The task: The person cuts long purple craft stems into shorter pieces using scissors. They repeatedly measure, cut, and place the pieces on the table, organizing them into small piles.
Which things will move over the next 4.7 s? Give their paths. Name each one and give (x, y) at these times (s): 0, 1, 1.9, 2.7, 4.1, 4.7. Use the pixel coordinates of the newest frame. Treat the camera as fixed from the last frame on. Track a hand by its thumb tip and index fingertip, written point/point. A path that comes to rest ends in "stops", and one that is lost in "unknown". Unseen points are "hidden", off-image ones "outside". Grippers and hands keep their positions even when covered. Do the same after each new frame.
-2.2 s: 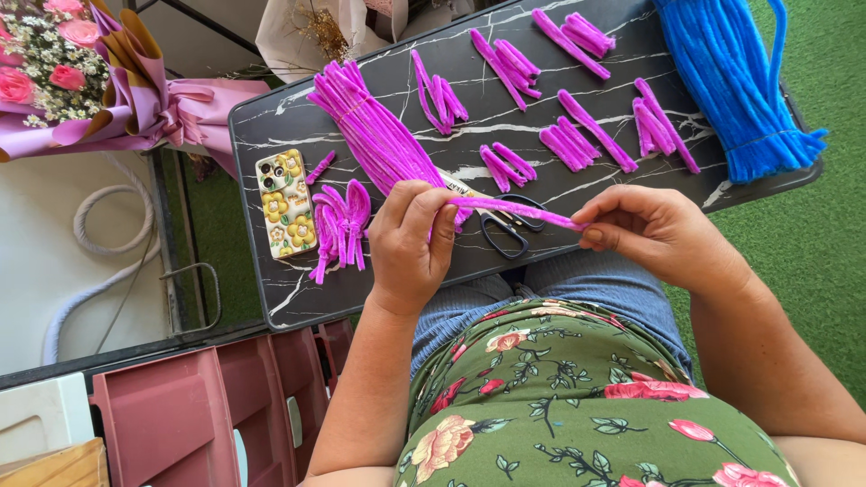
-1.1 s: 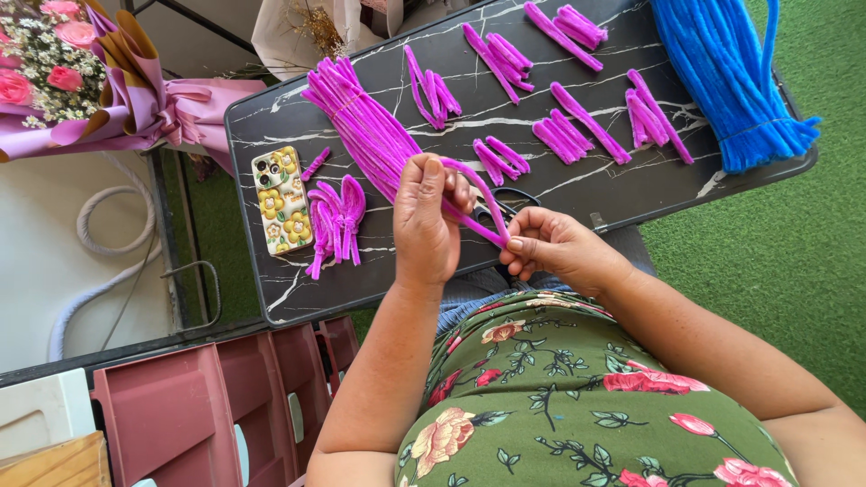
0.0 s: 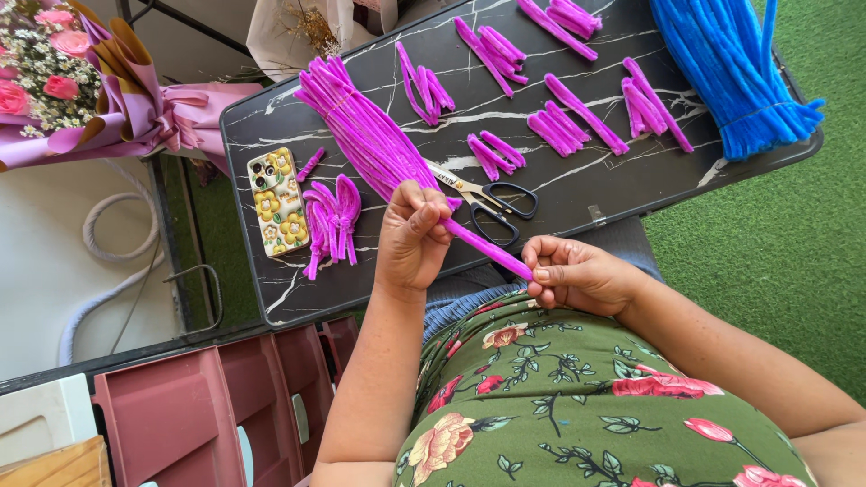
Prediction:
purple craft stem: (480, 243) (512, 151) stops
bunch of purple stem pieces: (424, 88) (424, 88) (424, 88) (424, 88) (407, 72) (497, 19)
bunch of purple stem pieces: (492, 53) (492, 53) (492, 53) (520, 4) (549, 18) (549, 18)
bunch of purple stem pieces: (564, 22) (564, 22) outside outside stops
left hand: (434, 212)/(422, 217) (496, 233)/(488, 215) (490, 237)/(494, 230) stops
right hand: (537, 284)/(531, 273) (550, 151)/(555, 139) (601, 9)/(600, 6) (532, 21)/(529, 24) (396, 121)/(395, 99) (515, 60)/(491, 45)

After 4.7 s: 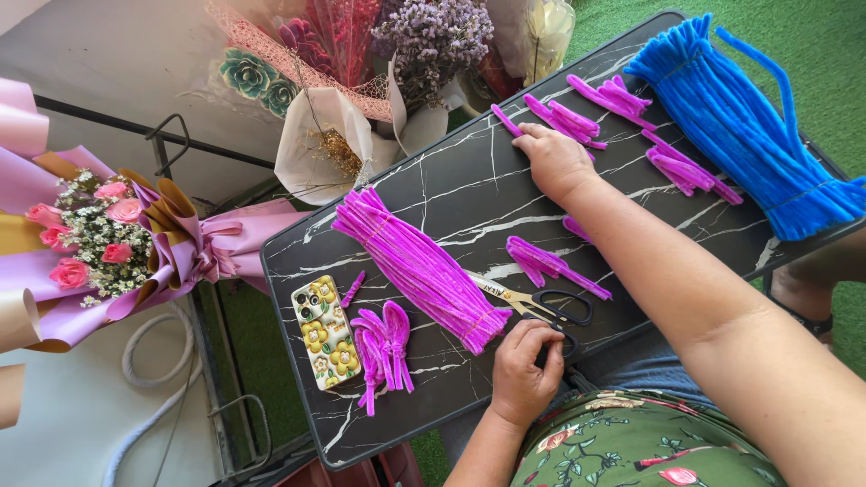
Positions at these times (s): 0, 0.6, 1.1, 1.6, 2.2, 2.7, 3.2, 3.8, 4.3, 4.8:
purple craft stem: hidden hidden hidden hidden hidden hidden hidden hidden (461, 282) (493, 225)
bunch of purple stem pieces: (514, 129) (533, 142) stops
bunch of purple stem pieces: (576, 226) (576, 226) (621, 192) (641, 184) stops
bunch of purple stem pieces: (533, 261) (533, 261) (533, 261) (533, 261) (494, 180) (489, 149) stops
left hand: (558, 348)/(563, 345) (560, 344)/(565, 342) (561, 345)/(565, 344) (564, 345)/(567, 342) (558, 346)/(563, 344) (556, 348)/(560, 343) (556, 360)/(562, 354) (492, 329)/(473, 311) (493, 329)/(459, 310) (502, 329)/(475, 311)
right hand: (538, 162)/(511, 151) (612, 217)/(610, 191) (632, 219)/(636, 209) (562, 262)/(561, 249) (507, 203)/(490, 190) (464, 201)/(457, 181) (430, 264)/(426, 240) (435, 276)/(434, 262) (438, 264)/(426, 271) (544, 274)/(527, 287)

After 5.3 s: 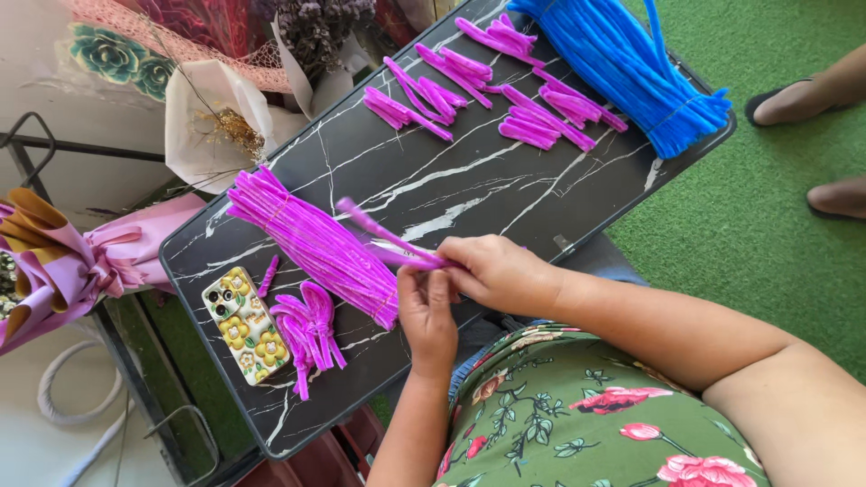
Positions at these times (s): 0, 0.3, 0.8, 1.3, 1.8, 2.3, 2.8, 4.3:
purple craft stem: (406, 260) (404, 276) (357, 283) (450, 289) (458, 282) (393, 225) (457, 234) (430, 277)
purple craft stem: (399, 241) (423, 213) (434, 214) stops
left hand: (437, 282)/(437, 268) (409, 284)/(425, 277) (390, 287)/(409, 273) (436, 304)/(429, 293) (419, 310)/(411, 298) (403, 255)/(415, 264) (437, 279)/(443, 289) (376, 259)/(384, 257)
right hand: (446, 283)/(444, 278) (462, 243)/(466, 241) (459, 284)/(458, 292) (490, 298)/(480, 289) (554, 229)/(526, 225) (512, 228)/(504, 199) (539, 175)/(517, 142) (501, 299)/(495, 289)

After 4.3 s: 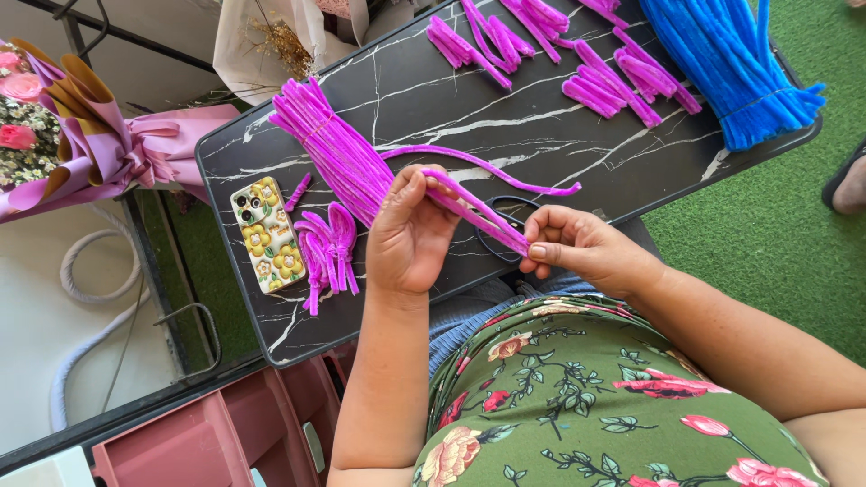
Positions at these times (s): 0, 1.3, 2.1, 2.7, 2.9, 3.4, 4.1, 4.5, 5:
purple craft stem: (474, 210) (477, 238) (479, 228) (581, 128) stops
purple craft stem: (480, 164) (480, 164) (480, 164) (480, 164) (481, 164) (525, 177) (474, 180) (470, 203) (478, 204)
left hand: (418, 186)/(427, 186) (419, 202)/(448, 176) (412, 197)/(428, 170) (443, 212)/(451, 193) (482, 213)/(486, 192) (484, 192)/(491, 187) (422, 175)/(439, 175) (413, 180)/(420, 180) (422, 195)/(431, 191)
right hand: (530, 257)/(526, 248) (526, 277)/(519, 264) (539, 259)/(533, 244) (582, 178)/(580, 168) (562, 204)/(566, 191) (635, 195)/(616, 184) (525, 242)/(520, 243) (535, 240)/(530, 234) (541, 228)/(538, 225)

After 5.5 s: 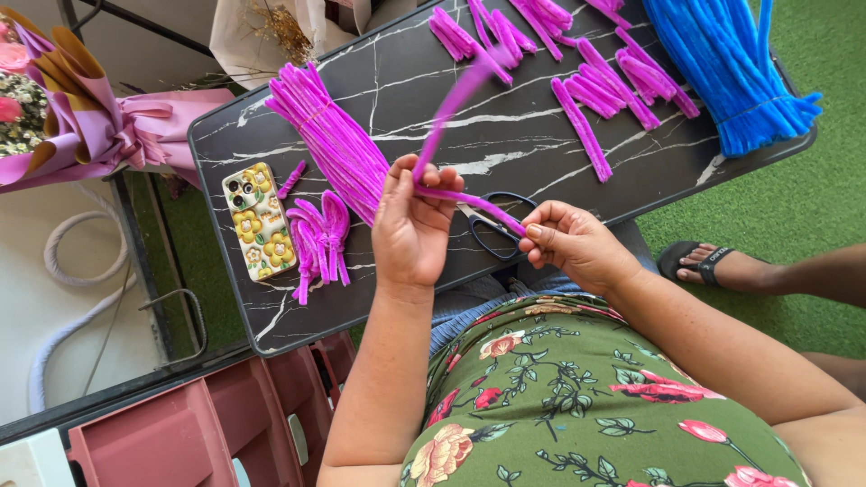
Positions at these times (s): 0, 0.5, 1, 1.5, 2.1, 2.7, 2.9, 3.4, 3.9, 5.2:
purple craft stem: (436, 189) (451, 187) (461, 190) (453, 197) (454, 205) (463, 185) (465, 183) (460, 189) (478, 208) (474, 211)
left hand: (405, 181)/(413, 166) (418, 192)/(416, 183) (422, 185)/(421, 177) (400, 157)/(400, 152) (402, 155)/(397, 152) (422, 159)/(436, 166) (418, 159)/(421, 156) (415, 157)/(418, 161) (421, 160)/(428, 159) (407, 156)/(430, 163)
right hand: (531, 237)/(526, 232) (556, 204)/(538, 181) (548, 217)/(533, 210) (502, 249)/(501, 255) (499, 255)/(500, 252) (508, 243)/(513, 236) (510, 240)/(517, 236) (508, 245)/(515, 239) (512, 248)/(517, 244) unknown

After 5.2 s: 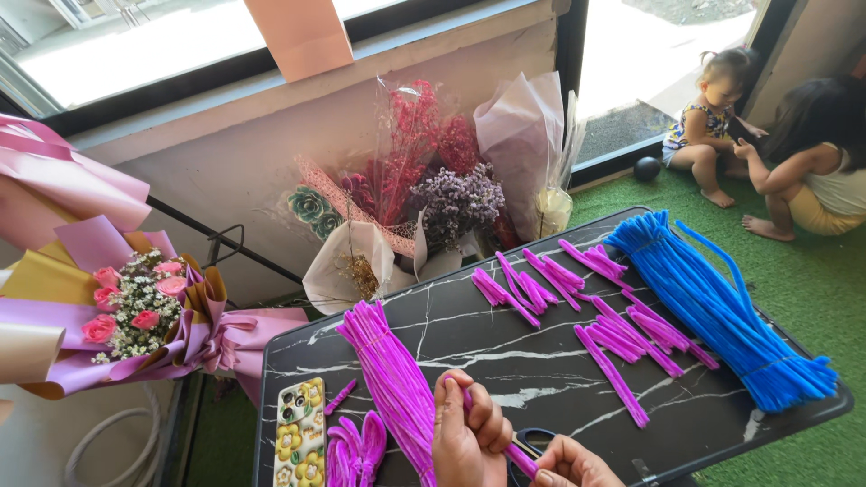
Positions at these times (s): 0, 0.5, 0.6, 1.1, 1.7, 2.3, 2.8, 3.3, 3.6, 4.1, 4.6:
black-handled scissors: (528, 444) (528, 444) (528, 444) (528, 444) (526, 444) (549, 465) (539, 451) (524, 443) (529, 422) (526, 429) (526, 429)
purple craft stem: (509, 446) (505, 425) (504, 424) (495, 431) (471, 415) (470, 399) (495, 404) (491, 404) (499, 404) (468, 395) (469, 393)
left hand: (450, 387)/(469, 394) (458, 383)/(475, 388) (456, 387)/(473, 390) (458, 389)/(476, 400) (477, 397)/(485, 398) (484, 384)/(485, 396) (512, 414)/(525, 420) (509, 412)/(522, 420) (508, 412)/(515, 433) (481, 407)/(493, 413) (485, 404)/(495, 409)

